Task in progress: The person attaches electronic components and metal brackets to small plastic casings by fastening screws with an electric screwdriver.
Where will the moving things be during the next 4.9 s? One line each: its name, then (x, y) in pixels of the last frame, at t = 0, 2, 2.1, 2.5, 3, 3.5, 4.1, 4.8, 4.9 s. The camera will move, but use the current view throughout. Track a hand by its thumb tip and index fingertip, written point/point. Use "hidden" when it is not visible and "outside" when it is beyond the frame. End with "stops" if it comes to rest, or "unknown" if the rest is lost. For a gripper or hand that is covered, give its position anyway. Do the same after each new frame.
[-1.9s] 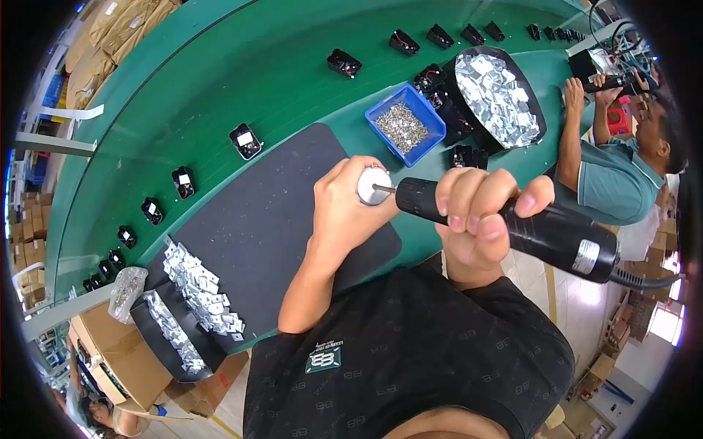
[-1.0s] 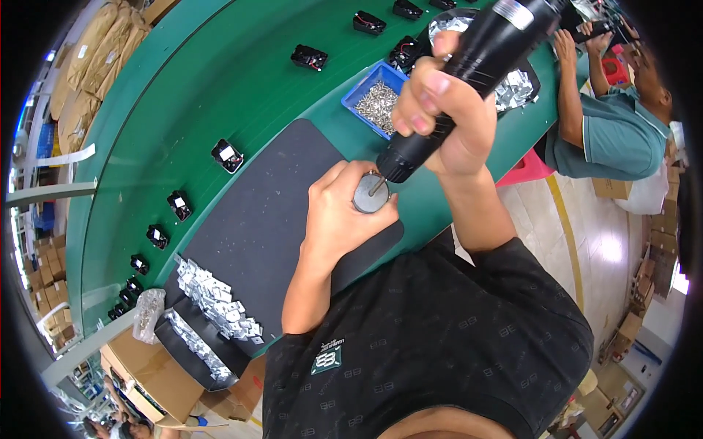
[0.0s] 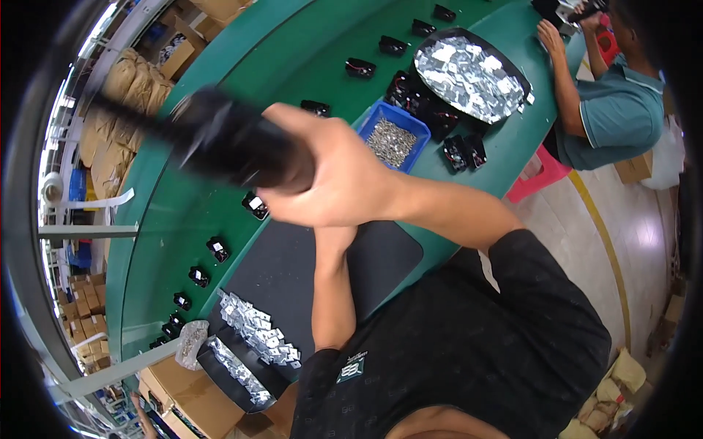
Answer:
black electric screwdriver: (247, 148) (471, 116) (473, 116) (482, 114) (494, 111) (544, 144) (553, 115) (440, 103) (412, 114)
gray metal cylinder: hidden (369, 220) (370, 220) (374, 221) (381, 220) (483, 107) (497, 68) hidden hidden
left hand: (355, 192)/(348, 184) (389, 215)/(369, 195) (390, 215)/(370, 195) (397, 217)/(376, 195) (403, 220)/(384, 196) (492, 119)/(486, 93) (505, 72)/(498, 56) (289, 348)/(282, 349) (298, 356)/(287, 361)
right hand: (269, 194)/(255, 156) (514, 74)/(472, 33) (513, 73)/(471, 33) (514, 66)/(483, 29) (523, 75)/(483, 32) (533, 192)/(517, 142) (539, 145)/(522, 107) (426, 91)/(408, 59) (398, 100)/(382, 70)

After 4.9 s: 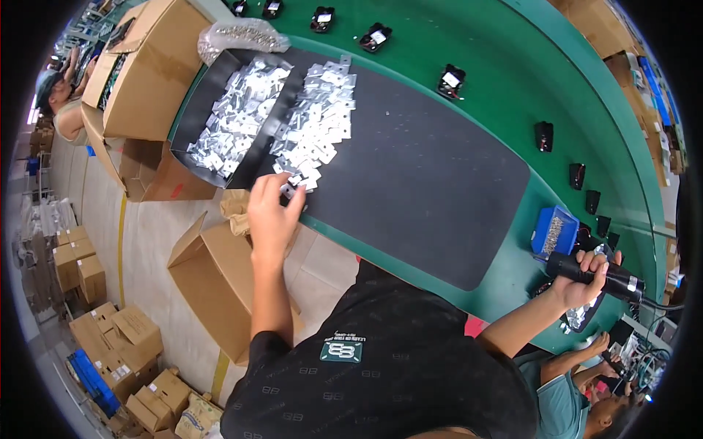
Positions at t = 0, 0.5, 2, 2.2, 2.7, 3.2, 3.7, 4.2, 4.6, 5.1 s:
black electric screwdriver: (593, 275) (594, 256) (606, 288) (604, 289) (602, 283) (604, 299) stops
black plastic casing with red wire: (544, 136) (544, 136) (528, 124) (525, 123) (501, 193) (506, 196) stops
small silver metal bracket: (289, 190) (314, 183) (526, 118) (524, 120) (498, 190) (505, 194) stops
left hand: (306, 189)/(294, 176) (313, 190)/(308, 177) (527, 119)/(524, 99) (524, 119)/(525, 110) (497, 192)/(509, 175) (549, 248)/(557, 243) (543, 249)/(553, 247) (538, 255)/(548, 248) stops
right hand: (606, 269)/(618, 251) (595, 235)/(611, 242) (609, 279)/(620, 276) (608, 281)/(619, 276) (606, 279)/(620, 274) (611, 301)/(625, 296) (614, 310)/(624, 303) (612, 309)/(624, 298) (611, 311)/(624, 298) (611, 315)/(625, 300)

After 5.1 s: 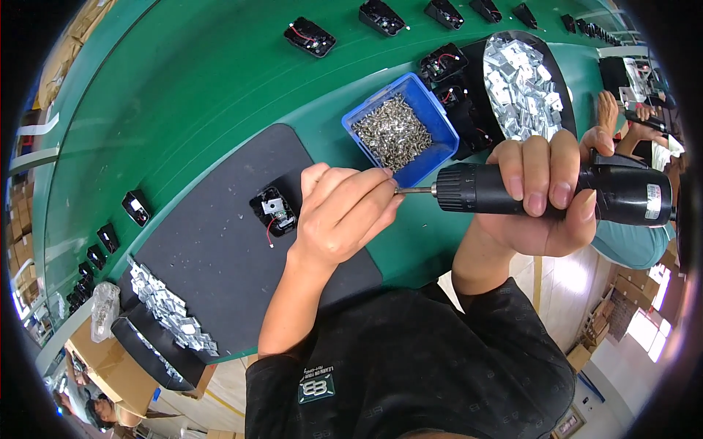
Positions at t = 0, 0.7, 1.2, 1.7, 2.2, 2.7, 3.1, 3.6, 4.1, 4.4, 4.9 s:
black electric screwdriver: (551, 191) (466, 217) (335, 220) (334, 207) (347, 221) (572, 212) (583, 216) (591, 204) (497, 170) (497, 180) (505, 213)
black plastic casing with red wire: (274, 211) (274, 211) (292, 209) (297, 207) (294, 206) (194, 120) (188, 125) stops
black plastic casing with red wire: (310, 37) (310, 37) (310, 37) (310, 37) (310, 37) (310, 37) (310, 37) (310, 37) (310, 37) (310, 37) (285, 57)
small silver metal bracket: (272, 206) (272, 206) (290, 202) (295, 200) (291, 198) (192, 117) (187, 121) stops
left hand: (389, 196)/(390, 186) (294, 257)/(240, 201) (300, 225)/(270, 188) (304, 226)/(274, 186) (304, 225)/(273, 184) (215, 139)/(175, 107) (400, 154)/(403, 145) (407, 157)/(407, 148) (254, 232)/(243, 219) (226, 240)/(209, 223) (286, 76)/(252, 50)
right hand: (592, 217)/(608, 145) (486, 238)/(516, 102) (286, 210)/(322, 146) (288, 201)/(321, 142) (281, 218)/(312, 188) (586, 219)/(627, 157) (593, 220)/(627, 179) (612, 203)/(601, 202) (526, 167)/(545, 88) (510, 180)/(535, 103) (495, 218)/(525, 137)

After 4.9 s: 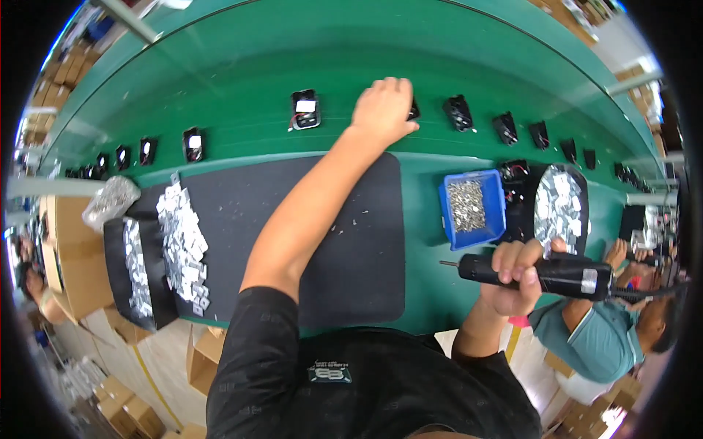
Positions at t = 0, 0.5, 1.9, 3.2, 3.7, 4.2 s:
black electric screwdriver: (535, 273) (512, 246) (447, 195) (462, 216) (471, 225) (451, 254)
black plastic casing with red wire: (409, 108) (299, 248) (292, 278) (285, 280) (298, 267) (289, 259)
small silver metal bracket: hidden hidden (276, 275) (285, 276) (298, 262) hidden
left hand: (411, 124)/(400, 88) (316, 271)/(296, 264) (280, 283)/(265, 272) (293, 281)/(276, 270) (299, 266)/(288, 247) (363, 277)/(355, 258)
right hand: (530, 272)/(559, 233) (515, 245)/(534, 202) (434, 182)/(461, 142) (467, 214)/(481, 166) (484, 223)/(499, 166) (480, 276)/(496, 197)

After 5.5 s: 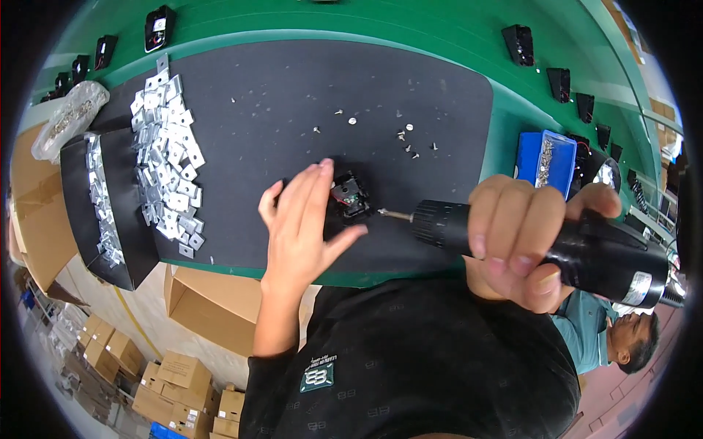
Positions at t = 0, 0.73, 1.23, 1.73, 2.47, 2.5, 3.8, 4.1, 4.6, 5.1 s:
black electric screwdriver: (538, 244) (492, 231) (477, 224) (605, 234) (587, 239) (587, 242) (568, 187) (562, 179) (565, 185) (583, 205)
black plastic casing with red wire: (349, 195) (354, 194) (350, 191) (378, 137) outside stops
black plastic casing with red wire: (518, 45) (518, 45) (518, 45) (518, 45) (504, 39) (506, 40) (383, 174) stops
small silver metal bracket: (347, 190) (359, 185) (365, 160) (374, 124) outside stops
small silver metal bracket: hidden hidden hidden hidden hidden hidden (188, 202) (302, 201) (381, 179) (384, 165)
left hand: (359, 225)/(329, 165) (355, 222)/(357, 165) (367, 220)/(362, 160) (354, 163)/(355, 96) (484, 55)/(491, 3) (490, 56)/(493, 13) (196, 206)/(184, 201) (291, 210)/(282, 200) (375, 187)/(373, 176) (378, 177)/(376, 140)
right hand: (538, 301)/(620, 197) (429, 255)/(508, 209) (413, 250)/(484, 215) (621, 263)/(659, 216) (580, 234)/(605, 205) (581, 239)/(607, 209) (558, 176)/(588, 139) (540, 166)/(576, 134) (534, 166)/(575, 134) (586, 211)/(607, 160)

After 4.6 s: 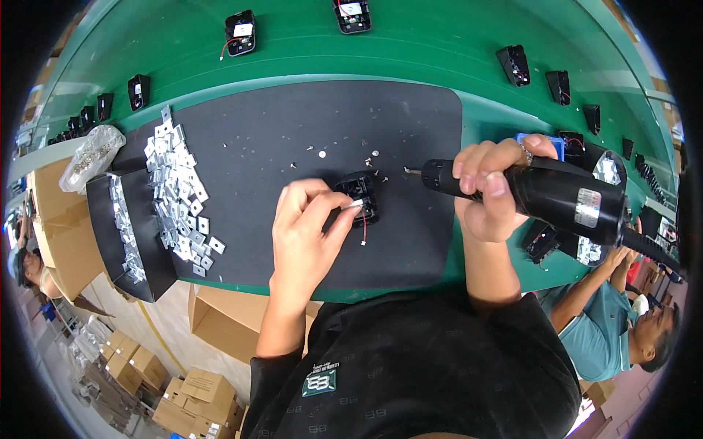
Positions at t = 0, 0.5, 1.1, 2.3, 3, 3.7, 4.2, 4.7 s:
black electric screwdriver: (525, 191) (546, 211) (539, 244) (481, 230) (586, 255) (581, 249) (557, 220) (513, 192)
black plastic casing with red wire: (358, 199) (355, 200) (359, 191) (367, 202) (374, 188) (404, 21) stops
small silver metal bracket: (353, 204) (356, 191) (358, 194) hidden (369, 182) (401, 18) stops
small silver metal bracket: hidden hidden hidden hidden hidden hidden (204, 189) (236, 184)
left hand: (350, 212)/(344, 203) (353, 202)/(348, 168) (397, 236)/(390, 219) (371, 228)/(367, 173) (368, 210)/(372, 152) (398, 74)/(394, 33) (213, 194)/(196, 201) (235, 193)/(227, 178)
right hand: (485, 177)/(533, 132) (545, 218)/(577, 154) (552, 287)/(596, 202) (422, 237)/(479, 196) (588, 275)/(640, 206) (579, 248)/(601, 218) (548, 225)/(573, 178) (464, 182)/(512, 135)

